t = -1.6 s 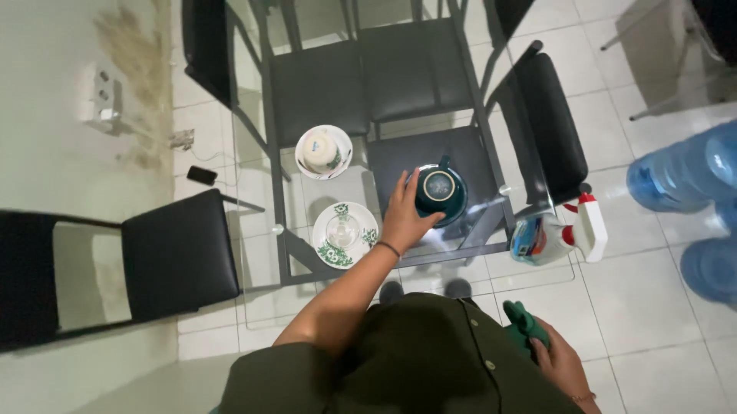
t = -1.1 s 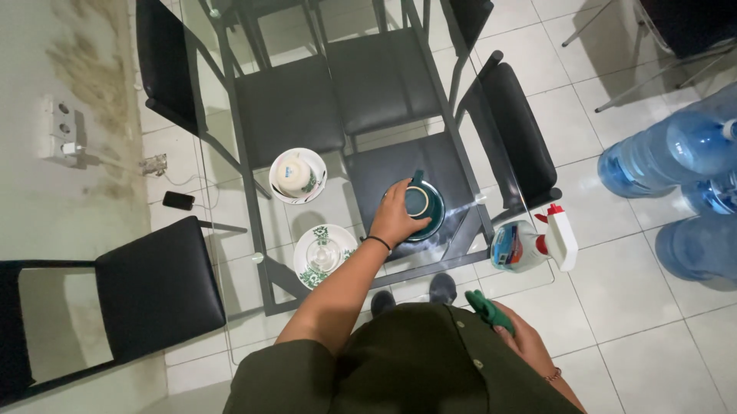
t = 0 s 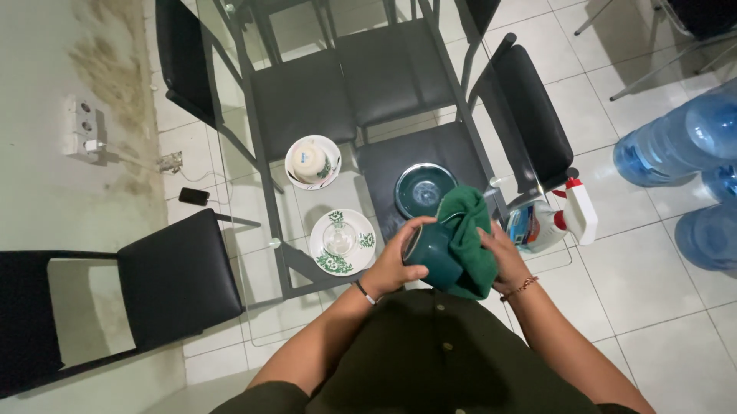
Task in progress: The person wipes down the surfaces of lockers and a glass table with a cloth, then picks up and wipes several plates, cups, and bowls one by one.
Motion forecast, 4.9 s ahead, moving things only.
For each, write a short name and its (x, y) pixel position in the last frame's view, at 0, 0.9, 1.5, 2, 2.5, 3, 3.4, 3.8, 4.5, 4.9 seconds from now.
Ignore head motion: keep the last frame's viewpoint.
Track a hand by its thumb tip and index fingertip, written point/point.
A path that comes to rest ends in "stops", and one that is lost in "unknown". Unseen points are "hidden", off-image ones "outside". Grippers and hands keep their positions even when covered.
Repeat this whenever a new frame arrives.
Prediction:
dark teal cup: (433, 254) (418, 283) (432, 274) (453, 289) (432, 274) (413, 261) (418, 273) (425, 297) (469, 336) (452, 332)
green cloth: (470, 241) (505, 245) (451, 298) (483, 313) (457, 269) (463, 264) (474, 256) (473, 267) (502, 309) (487, 303)
left hand: (429, 274)/(435, 222) (408, 249)/(417, 248) (425, 241)/(437, 240) (441, 250)/(455, 251) (402, 264)/(417, 257) (383, 271)/(392, 260) (382, 279)/(386, 270) (386, 290)/(394, 273) (457, 305)/(462, 295) (450, 308)/(453, 290)
right hand: (478, 229)/(468, 212) (518, 238)/(522, 216) (453, 308)/(445, 288) (484, 324)/(472, 285) (453, 302)/(440, 302) (462, 302)/(450, 296) (483, 281)/(467, 272) (475, 266)/(459, 247) (497, 366)/(478, 348) (483, 363)/(460, 341)

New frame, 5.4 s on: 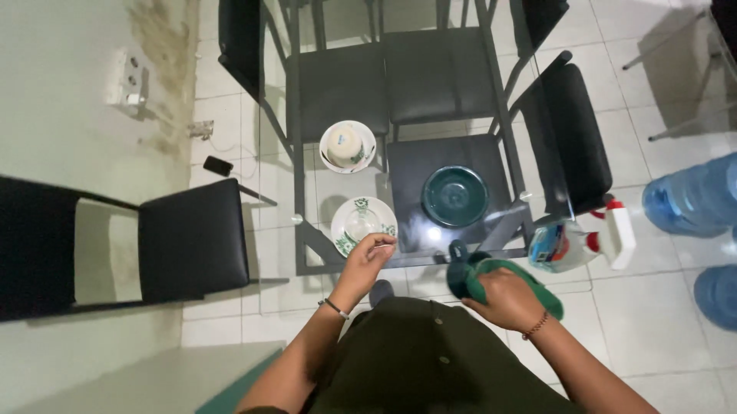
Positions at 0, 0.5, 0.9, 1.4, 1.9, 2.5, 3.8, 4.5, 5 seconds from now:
dark teal cup: (465, 276) (469, 273) (473, 272) (471, 266) (471, 251) stops
dark teal saucer: (455, 197) (455, 197) (455, 198) (461, 200) (436, 189) (369, 234) (535, 313) (496, 332) (360, 263)
green cloth: (512, 282) (512, 286) (516, 282) (510, 274) (527, 267) (431, 239) (548, 305) (517, 286) (431, 265)
left hand: (390, 248)/(392, 240) (421, 221)/(409, 205) (433, 216)/(421, 207) (430, 213)/(425, 210) (408, 200)/(408, 186) (368, 216)/(379, 212) (460, 260)/(466, 251) (444, 265)/(447, 256) (372, 225)/(381, 222)
right hand: (464, 302)/(477, 289) (472, 296)/(471, 285) (476, 293)/(472, 284) (463, 287)/(472, 271) (518, 268)/(523, 254) (416, 274)/(386, 233) (507, 335)/(491, 306) (476, 320)/(455, 282) (401, 306)/(374, 276)

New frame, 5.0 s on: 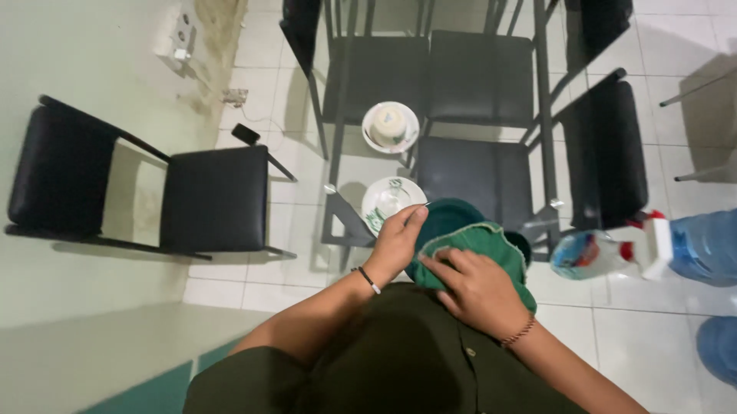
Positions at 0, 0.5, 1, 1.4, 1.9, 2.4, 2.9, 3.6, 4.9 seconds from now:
dark teal saucer: (447, 232) (420, 220) (424, 214) (419, 207) (417, 213) (425, 227) (422, 224) (416, 219) (408, 239)
green cloth: (481, 259) (460, 218) (475, 194) (480, 187) (469, 211) (450, 289) (457, 214) (446, 194) (457, 222)
left hand: (424, 211)/(431, 211) (403, 189)/(411, 191) (406, 184)/(415, 186) (398, 177)/(406, 183) (397, 174)/(416, 181) (396, 191)/(408, 206) (417, 208)/(424, 210) (402, 193)/(406, 209) (400, 197)/(415, 204)
right hand: (442, 294)/(423, 260) (436, 250)/(409, 221) (447, 216)/(432, 182) (449, 216)/(430, 189) (445, 250)/(425, 224) (459, 240)/(448, 229) (397, 225)/(411, 187) (429, 189)/(441, 161) (407, 204)/(421, 167)

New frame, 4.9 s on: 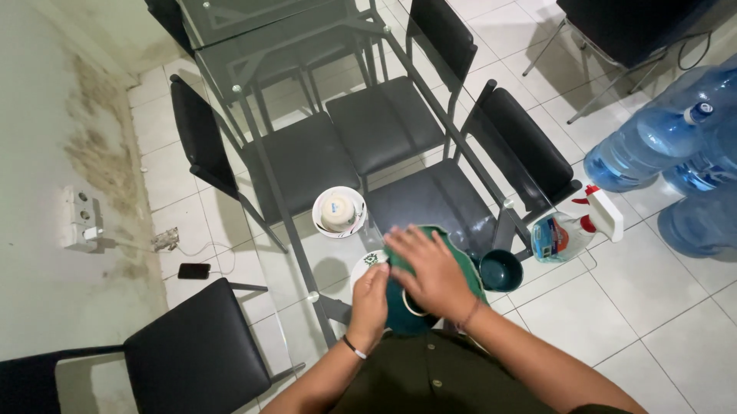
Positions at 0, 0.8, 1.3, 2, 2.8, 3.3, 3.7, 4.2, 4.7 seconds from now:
dark teal saucer: (409, 301) (405, 314) (386, 263) (400, 289) (393, 258) (387, 264) (417, 315) (407, 256) (399, 242)
green cloth: (443, 267) (448, 269) (425, 274) (436, 303) (428, 292) (439, 274) (465, 273) (468, 314) (442, 267)
left hand: (380, 268)/(396, 266) (374, 268)/(391, 266) (347, 256)/(365, 251) (371, 269)/(384, 281) (358, 259)/(377, 260) (347, 262)/(359, 253) (391, 274)/(402, 280) (364, 257)/(378, 252) (362, 250)/(384, 243)
right hand: (393, 274)/(387, 237) (387, 295)/(375, 262) (382, 313)/(371, 272) (390, 261)/(387, 227) (421, 254)/(429, 220) (390, 317)/(371, 285) (395, 276)/(386, 250) (446, 244)/(435, 242) (389, 303)/(376, 273)

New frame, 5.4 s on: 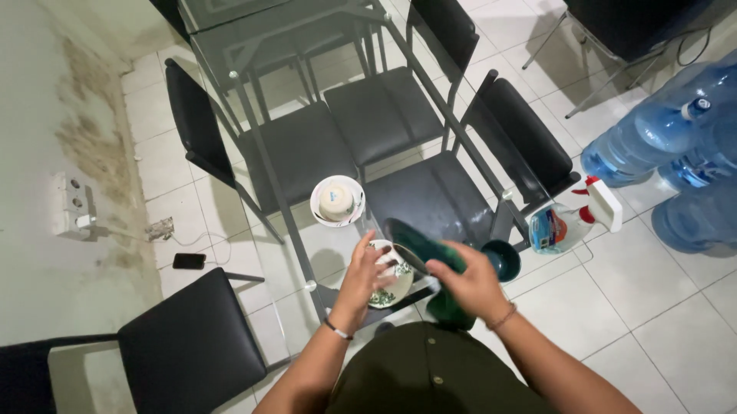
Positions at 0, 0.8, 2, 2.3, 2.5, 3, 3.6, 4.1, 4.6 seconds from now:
dark teal saucer: (417, 246) (389, 254) (389, 250) (417, 235) (428, 230) (432, 225) (430, 227) stops
green cloth: (450, 293) (435, 260) (565, 342) (564, 310) (577, 295) (589, 264) (578, 263) (580, 264) (554, 268)
left hand: (369, 249)/(378, 236) (362, 250)/(378, 239) (362, 240)/(371, 229) (399, 228)/(396, 222) (413, 225)/(404, 218) (416, 223)/(407, 219) (414, 227)/(407, 224) (412, 237)/(401, 231) (419, 234)/(389, 233)
right hand: (429, 268)/(433, 247) (396, 308)/(378, 287) (526, 302)/(514, 298) (544, 300)/(532, 277) (537, 293)/(524, 270) (523, 283)/(507, 270) (521, 285)/(507, 274) (518, 284)/(504, 272) (513, 290)/(497, 275)

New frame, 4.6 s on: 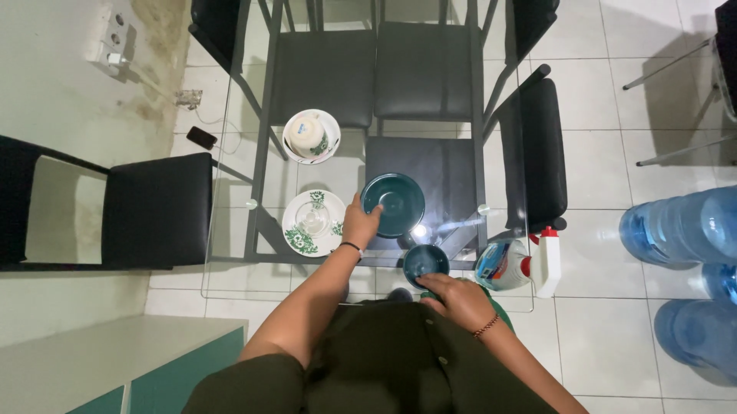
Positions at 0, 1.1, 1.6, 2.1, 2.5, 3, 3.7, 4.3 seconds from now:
dark teal cup: (425, 266) (353, 242) (327, 249) (390, 291) (399, 297) (389, 292) (397, 290) (396, 318)
green cloth: (474, 304) (378, 313) (341, 247) (384, 324) (381, 331) (411, 299) (394, 340) (426, 321)
left hand: (381, 207)/(356, 193) (343, 209)/(369, 215) (321, 226)/(344, 216) (384, 311)/(400, 275) (396, 311)/(409, 278) (387, 266)/(396, 257) (397, 298)/(401, 257) (375, 263)/(394, 280)
right hand: (424, 301)/(419, 280) (347, 276)/(351, 259) (319, 277)/(337, 247) (404, 308)/(392, 291) (382, 347)/(389, 313) (383, 326)/(384, 308) (397, 325)/(393, 284) (399, 370)/(401, 342)

